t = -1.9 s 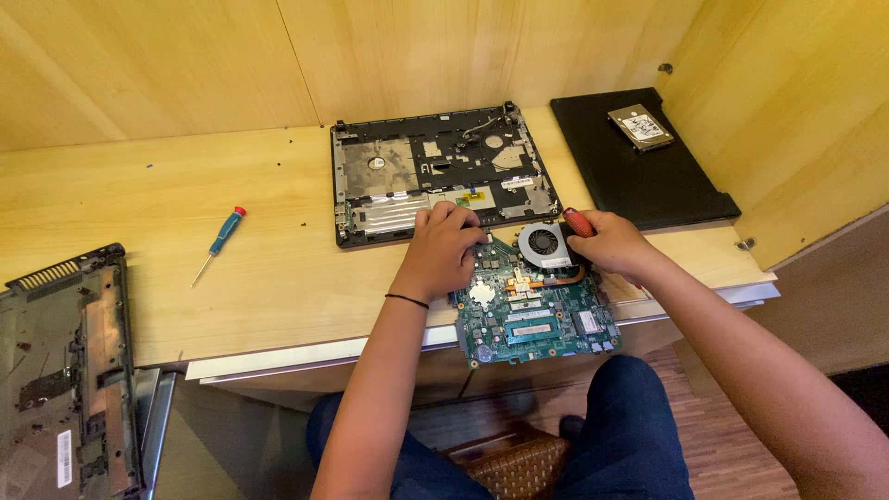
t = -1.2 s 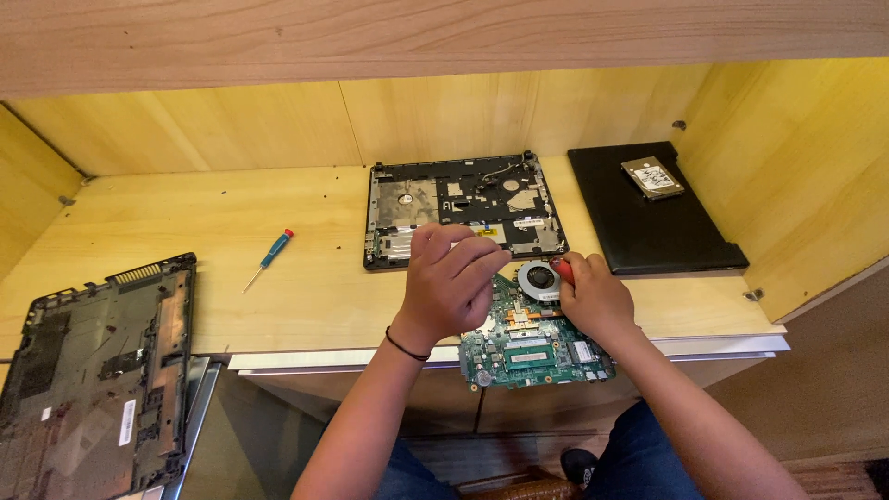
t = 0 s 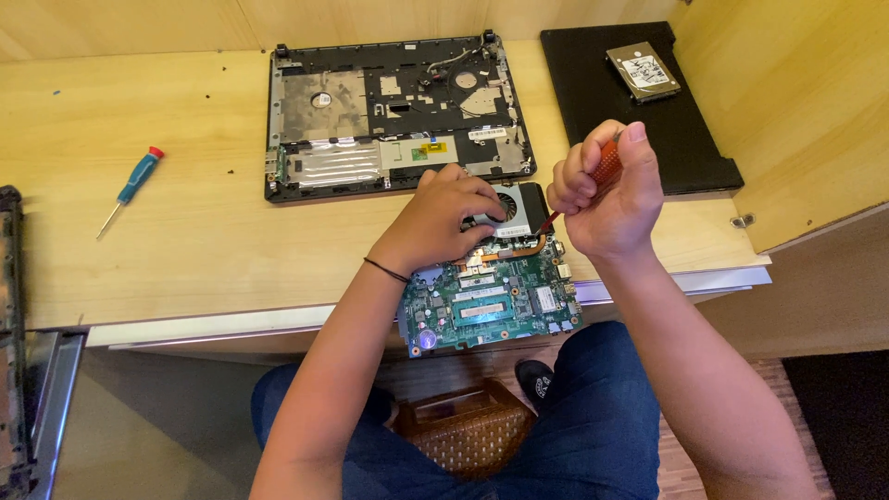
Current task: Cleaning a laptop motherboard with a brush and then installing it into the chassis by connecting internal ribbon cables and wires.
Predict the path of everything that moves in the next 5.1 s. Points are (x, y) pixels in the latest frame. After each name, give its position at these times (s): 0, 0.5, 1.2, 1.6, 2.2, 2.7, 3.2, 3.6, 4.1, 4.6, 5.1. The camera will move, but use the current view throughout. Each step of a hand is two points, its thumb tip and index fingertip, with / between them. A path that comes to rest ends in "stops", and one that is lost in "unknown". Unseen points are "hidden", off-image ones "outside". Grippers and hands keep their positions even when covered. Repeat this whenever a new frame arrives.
green laptop motherboard with fan: (486, 275) (487, 275) (488, 276) (487, 277) (485, 279) (483, 276) (484, 279) (484, 276) (488, 275) (506, 267) (504, 268)
red-handled screwdriver: (590, 175) (573, 169) (560, 205) (594, 198) (624, 262) (587, 312) (594, 309) (596, 304) (629, 294) (541, 196) (534, 192)
left hand: (492, 233)/(502, 223) (481, 215)/(494, 201) (491, 246)/(503, 202) (495, 242)/(497, 203) (496, 247)/(500, 191) (500, 237)/(499, 198) (501, 215)/(499, 188) (485, 212)/(496, 189) (486, 348)/(472, 298) (498, 342)/(484, 289) (487, 339)/(479, 285)
right hand: (642, 124)/(592, 164) (610, 114)/(573, 155) (550, 226)/(538, 221) (605, 209)/(586, 199) (629, 291)/(640, 265) (590, 347)/(595, 324) (585, 339)/(598, 319) (591, 332)/(598, 317) (632, 306)/(640, 288) (529, 189)/(537, 190) (520, 189)/(528, 189)

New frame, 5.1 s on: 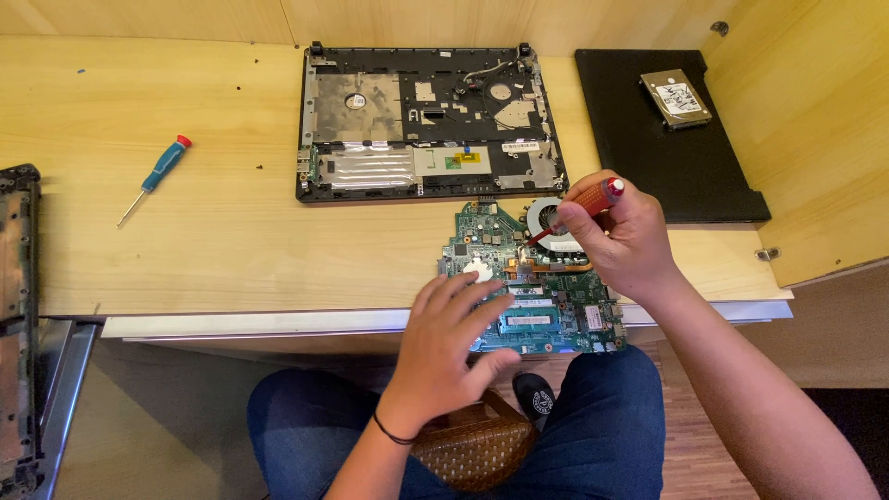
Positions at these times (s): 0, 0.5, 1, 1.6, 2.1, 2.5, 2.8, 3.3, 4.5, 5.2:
green laptop motherboard with fan: (529, 282) (543, 287) (543, 287) (543, 287) (543, 287) (549, 287) (549, 287) (549, 287) (555, 285) (556, 289)
red-handled screwdriver: (576, 210) (571, 205) (562, 226) (550, 239) (557, 210) (631, 245) (628, 244) (618, 248) (590, 139) (566, 149)
left hand: (520, 355)/(513, 300) (421, 205)/(413, 175) (473, 195)/(477, 177) (551, 222)/(562, 218) (567, 236)/(544, 216) (548, 269)/(556, 250) (547, 268)/(554, 250) (547, 267)/(556, 249) (547, 254)/(552, 241) (547, 238)/(553, 231)
right hand: (562, 206)/(569, 207) (558, 212)/(561, 196) (582, 210)/(588, 213) (567, 217)/(557, 212) (578, 219)/(538, 213) (635, 238)/(637, 228) (627, 240)/(631, 234) (613, 266)/(610, 225) (597, 166)/(594, 148) unknown

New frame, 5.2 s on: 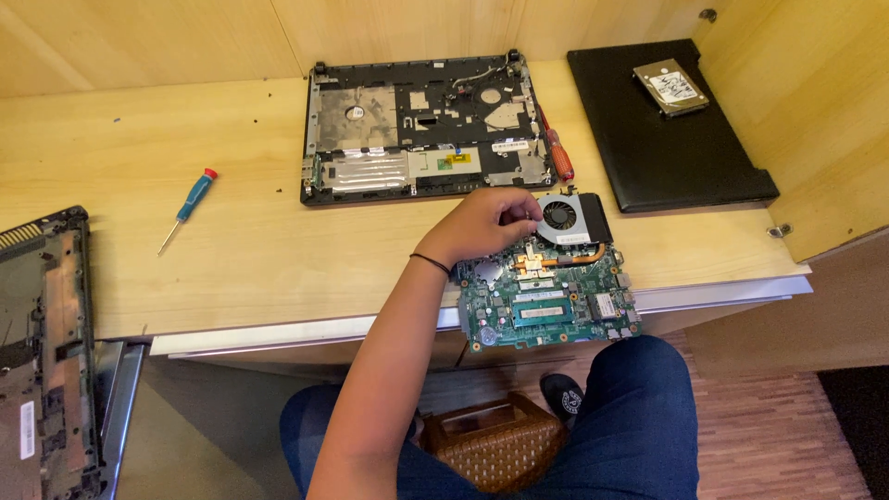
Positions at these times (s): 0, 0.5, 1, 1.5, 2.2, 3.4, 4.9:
green laptop motherboard with fan: (545, 275) (545, 275) (545, 275) (545, 275) (545, 275) (512, 341) (482, 288)
brush with orange handle: hidden hidden hidden (660, 378) (628, 389) (607, 407) (583, 280)
left hand: (534, 230)/(540, 223) (527, 213)/(536, 213) (550, 223)/(560, 224) (645, 418)/(647, 356) (457, 368)/(463, 351) (453, 395)/(450, 365) (448, 335)/(446, 328)

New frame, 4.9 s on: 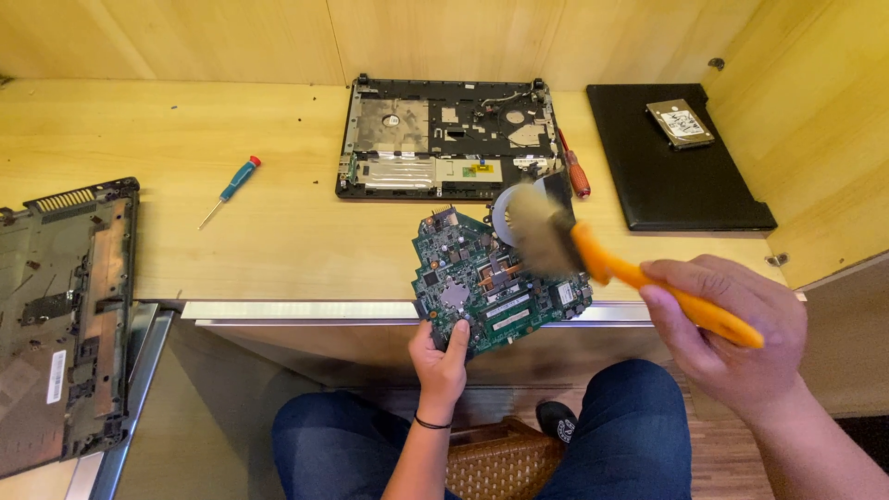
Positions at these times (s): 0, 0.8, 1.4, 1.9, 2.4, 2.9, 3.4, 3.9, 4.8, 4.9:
green laptop motherboard with fan: (500, 275) (495, 273) (497, 271) (486, 302) (390, 341) (444, 314) (406, 260) (343, 305) (352, 294) (364, 290)
red-handled screwdriver: (574, 164) (574, 164) (574, 164) (574, 164) (574, 164) (570, 147) (634, 154) (553, 198) (595, 280) (608, 307)
brush with orange handle: (600, 258) (609, 280) (718, 217) (645, 141) (658, 140) stops
black laptop chassis with metal plates: (450, 139) (450, 139) (450, 139) (450, 139) (450, 139) (450, 139) (450, 139) (463, 130) (541, 185) (563, 208)
left hand: (462, 320)/(461, 315) (464, 320)/(462, 315) (459, 321)/(455, 308) (439, 345)/(434, 325) (344, 392)/(324, 371) (393, 358)/(388, 336) (361, 320)/(346, 294) (302, 366)/(283, 355) (301, 358)/(284, 331) (309, 354)/(294, 327)
right hand: (662, 283)/(659, 270) (667, 311)/(664, 296) (744, 242)/(749, 235) (624, 187)/(634, 154) (580, 183)/(582, 159) (576, 187)/(564, 163) (614, 158)/(622, 146) (489, 218)/(472, 201) (524, 296)/(509, 279) (533, 330)/(514, 305)

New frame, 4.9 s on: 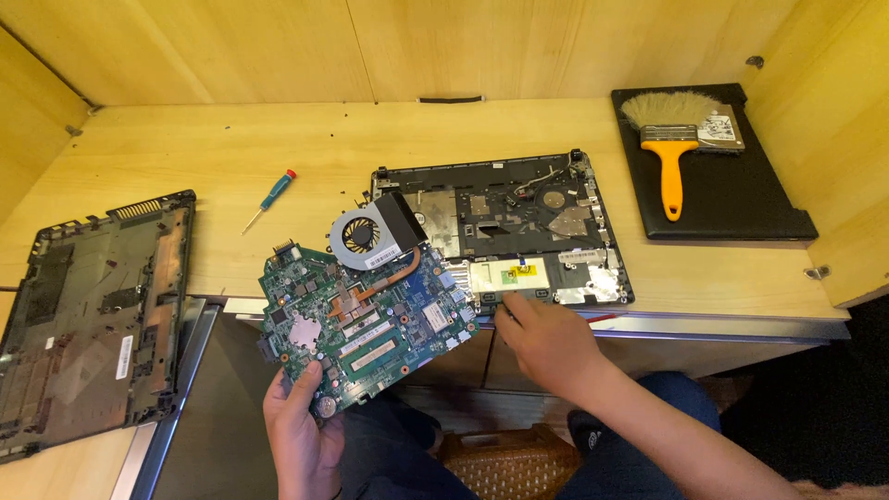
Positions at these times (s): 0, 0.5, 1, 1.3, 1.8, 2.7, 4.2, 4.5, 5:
green laptop motherboard with fan: (365, 308) (384, 273) (434, 261) (461, 253) (464, 249) (489, 214) (421, 199) stops
red-handled screwdriver: (594, 318) (572, 263) (659, 265) (697, 270) (642, 247) (656, 214) (603, 177) (605, 181) (634, 164)
black laptop chassis with metal plates: (496, 232) (506, 259) stops
left hand: (315, 364)/(307, 341) (332, 321)/(328, 303) (385, 316)/(382, 301) (413, 311)/(408, 288) (413, 308)/(407, 283) (430, 257)/(430, 252) (372, 228)/(374, 226) (375, 231)/(379, 226) (374, 237)/(375, 228)
right hand: (530, 341)/(505, 318) (552, 266)/(548, 250) (629, 269)/(597, 234) (667, 280)/(671, 252) (628, 258)/(631, 241) (577, 203)/(584, 195) (599, 182)/(605, 178) (588, 178)/(594, 172) (651, 177)/(628, 162)

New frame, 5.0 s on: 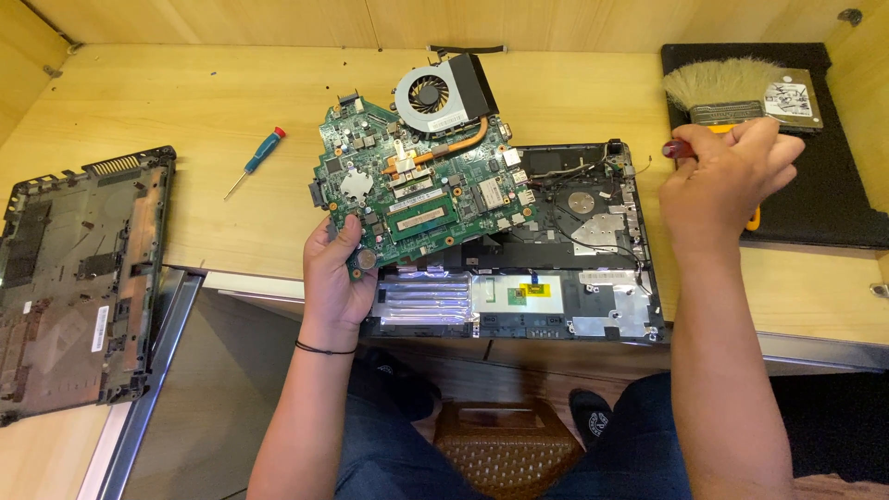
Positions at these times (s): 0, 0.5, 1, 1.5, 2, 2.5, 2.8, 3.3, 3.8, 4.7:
green laptop motherboard with fan: (421, 174) (412, 166) (421, 167) (423, 169) (428, 170) (427, 170) (428, 171) (427, 172) (425, 173) (391, 160)
red-handled screwdriver: (679, 149) (728, 135) (706, 142) (685, 135) (660, 143) (657, 142) (652, 142) (650, 143) (647, 143) (627, 156)
left hand: (356, 219)/(360, 207) (359, 224)/(360, 197) (365, 231)/(366, 208) (365, 232)/(367, 210) (367, 233)/(371, 211) (364, 235)/(372, 214) (366, 235)/(372, 215) (366, 235)/(373, 213) (363, 232)/(371, 207) (348, 217)/(347, 201)
right hand: (698, 164)/(671, 144) (698, 174)/(682, 154) (682, 162)/(683, 150) (673, 166)/(671, 152) (665, 167)/(659, 153) (658, 171)/(656, 152) (654, 168)/(650, 152) (652, 166)/(648, 154) (650, 168)/(644, 156) (513, 251)/(502, 244)

